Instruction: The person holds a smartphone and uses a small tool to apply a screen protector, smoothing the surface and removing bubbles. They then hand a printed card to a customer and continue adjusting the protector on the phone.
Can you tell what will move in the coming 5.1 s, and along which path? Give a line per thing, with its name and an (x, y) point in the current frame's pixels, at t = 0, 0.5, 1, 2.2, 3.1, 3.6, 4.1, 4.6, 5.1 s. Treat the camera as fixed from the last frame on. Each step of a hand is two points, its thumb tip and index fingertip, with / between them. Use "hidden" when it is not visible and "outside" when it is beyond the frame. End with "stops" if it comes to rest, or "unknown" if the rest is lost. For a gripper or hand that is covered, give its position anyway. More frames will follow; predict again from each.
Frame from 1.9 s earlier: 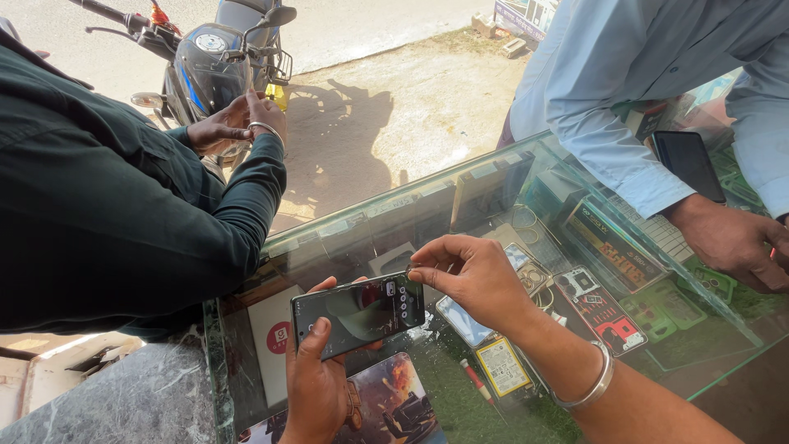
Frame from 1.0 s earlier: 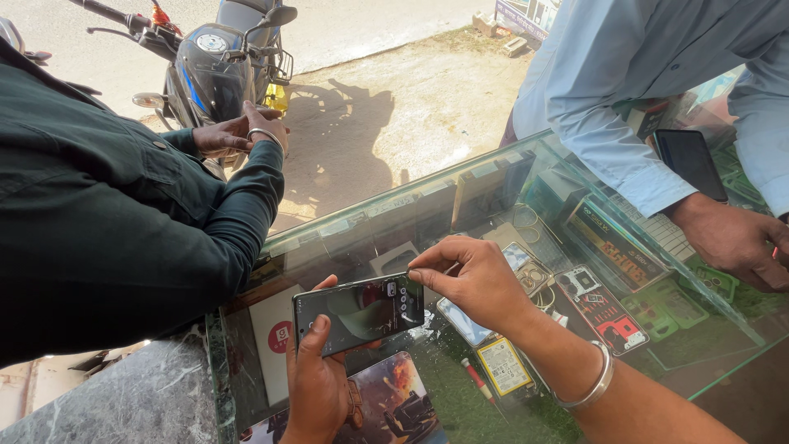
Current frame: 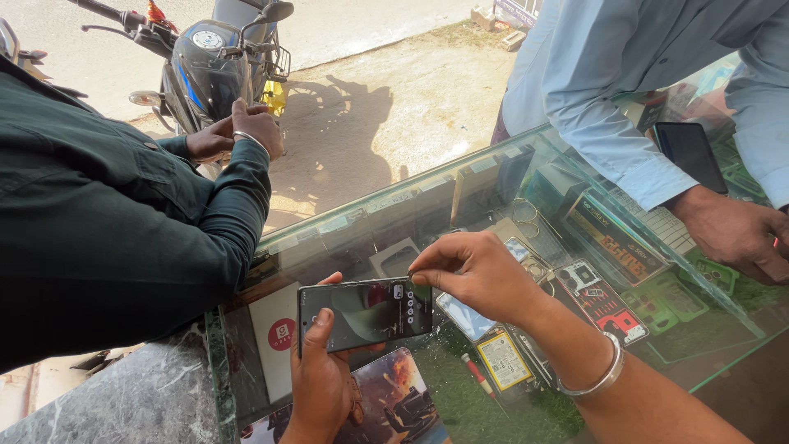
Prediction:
black smartphone: (365, 314) (360, 311) (362, 314) (365, 312) (368, 318) (369, 312) (373, 292) (402, 321) (400, 328)
small metal razor blade: (411, 276) (407, 270) (407, 271) (408, 269) (411, 279) (416, 274) (425, 258) (418, 254) (412, 248)
left hand: (324, 309)/(339, 275) (319, 309)/(332, 274) (331, 313)/(340, 280) (329, 310)/(342, 280) (331, 312)/(343, 283) (331, 308)/(346, 278) (305, 311)/(345, 276) (357, 313)/(405, 298) (373, 327)/(410, 299)
right hand: (421, 278)/(414, 271) (415, 277)/(412, 266) (416, 275)/(411, 267) (418, 271)/(411, 264) (421, 280)/(414, 277) (423, 276)/(418, 270) (432, 259)/(425, 262) (425, 264)/(420, 267) (428, 257)/(421, 258)

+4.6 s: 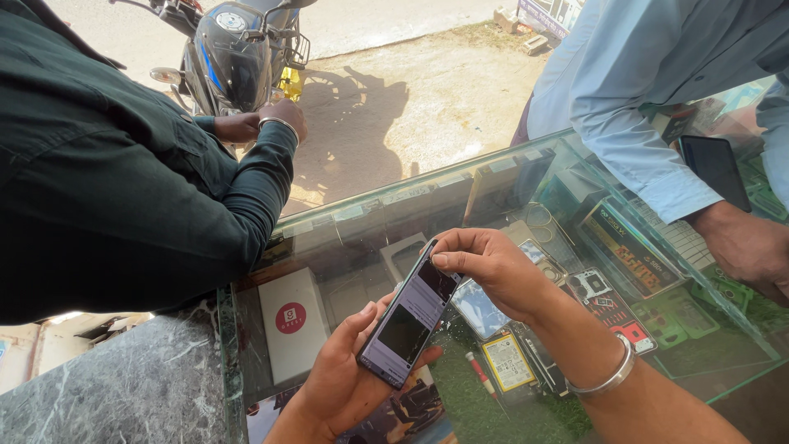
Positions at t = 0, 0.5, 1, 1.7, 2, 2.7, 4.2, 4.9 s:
black smartphone: (411, 314) (409, 321) (392, 307) (386, 306) (387, 308) (386, 309) (392, 317) (388, 320)
small metal razor blade: (432, 249) (427, 242) (424, 244) (405, 271) (402, 273) (399, 280) (403, 282) (395, 289)
left hand: (367, 302)/(415, 292) (383, 318)/(420, 294) (359, 304)/(399, 272) (352, 304)/(394, 276) (346, 295)/(404, 286) (347, 296)/(397, 281) (355, 304)/(395, 291) (345, 302)/(405, 295)
right hand: (439, 259)/(433, 262) (442, 252)/(435, 253) (433, 255)/(427, 245) (414, 279)/(409, 270) (411, 280)/(408, 273) (408, 286)/(404, 280) (415, 285)/(408, 280) (408, 292)/(401, 287)

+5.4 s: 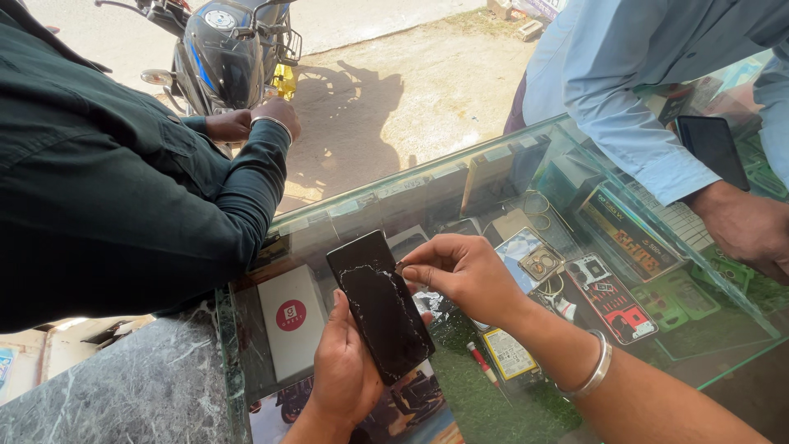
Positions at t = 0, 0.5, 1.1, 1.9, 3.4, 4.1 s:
black smartphone: (380, 306) (383, 309) (382, 309) (396, 314) (402, 330) (407, 330)
small metal razor blade: (399, 266) (392, 276) (389, 276) (392, 284) (398, 271) (393, 294)
left hand: (335, 291)/(395, 276) (343, 297)/(398, 285) (345, 298)/(401, 291) (345, 293)/(407, 281) (340, 289)/(414, 281) (332, 296)/(417, 290)
right hand: (410, 272)/(402, 265) (402, 281)/(396, 275) (402, 281)/(396, 275) (401, 292)/(398, 278) (402, 279)/(404, 265) (404, 301)/(402, 285)

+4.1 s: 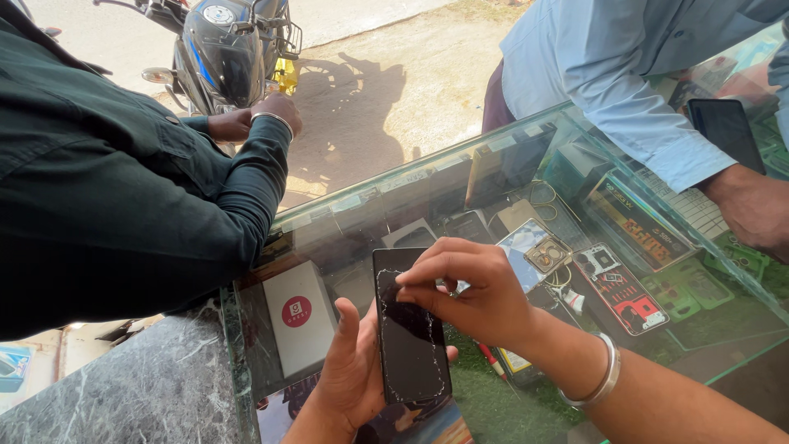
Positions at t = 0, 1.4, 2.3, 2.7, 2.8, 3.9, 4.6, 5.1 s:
black smartphone: (412, 326) (387, 307) (352, 287) (338, 281) (340, 278) stops
small metal razor blade: (397, 290) (405, 256) (402, 281) (407, 298) (404, 297) (412, 277) (415, 266) (415, 269)
left hand: (336, 293)/(421, 284) (320, 281)/(395, 268) (299, 283)/(342, 244) (285, 286)/(324, 241) (291, 287)/(326, 243) (373, 302)/(335, 247) (379, 306)/(333, 250) (381, 307)/(340, 252)
right hand: (408, 296)/(406, 280) (421, 261)/(413, 250) (413, 286)/(415, 286) (415, 294)/(417, 296) (415, 291)/(414, 293) (424, 275)/(411, 272) (425, 269)/(421, 263) (422, 274)/(422, 267)

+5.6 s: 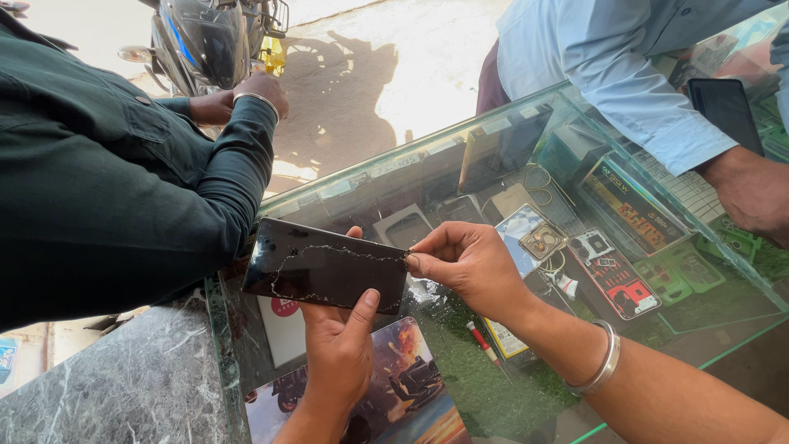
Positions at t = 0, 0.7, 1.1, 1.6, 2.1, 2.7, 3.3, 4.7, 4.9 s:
black smartphone: (325, 266) (322, 264) (321, 268) (320, 283) (324, 278) (320, 272) (322, 281) (328, 266) (325, 266)
small metal razor blade: (407, 257) (405, 259) (405, 257) (403, 256) (399, 255) (404, 253) (402, 258) (410, 240) (404, 252)
right hand: (413, 261)/(414, 256) (413, 259)/(415, 254) (415, 257)/(417, 255) (409, 261)/(410, 258) (409, 258)/(406, 256) (409, 257)/(414, 255) (408, 263)/(408, 257) (415, 246)/(416, 236) (412, 260)/(409, 250)

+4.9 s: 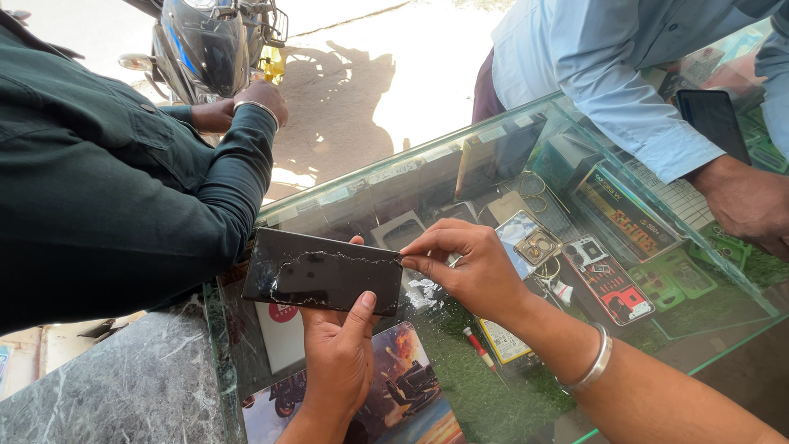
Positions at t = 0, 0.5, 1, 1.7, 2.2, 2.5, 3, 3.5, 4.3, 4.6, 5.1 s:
black smartphone: (323, 271) (327, 271) (330, 269) (334, 262) (335, 260) (332, 264) (325, 255) (330, 263) (330, 263) (328, 266) (312, 265)
left hand: (369, 298)/(330, 257) (374, 299)/(337, 258) (375, 298)/(340, 254) (379, 293)/(349, 247) (377, 290)/(351, 242) (369, 294)/(344, 246) (349, 279)/(331, 234) (364, 286)/(345, 246) (357, 277)/(350, 248) (352, 276)/(344, 248) (345, 270)/(330, 246)
right hand: (409, 266)/(406, 255) (410, 264)/(402, 253) (412, 261)/(407, 253) (410, 274)/(405, 270) (413, 264)/(415, 256) (410, 258)/(408, 250) (395, 254)/(396, 243) (406, 260)/(407, 249) (403, 274)/(404, 266) (404, 276)/(405, 264) (402, 278)/(403, 276)

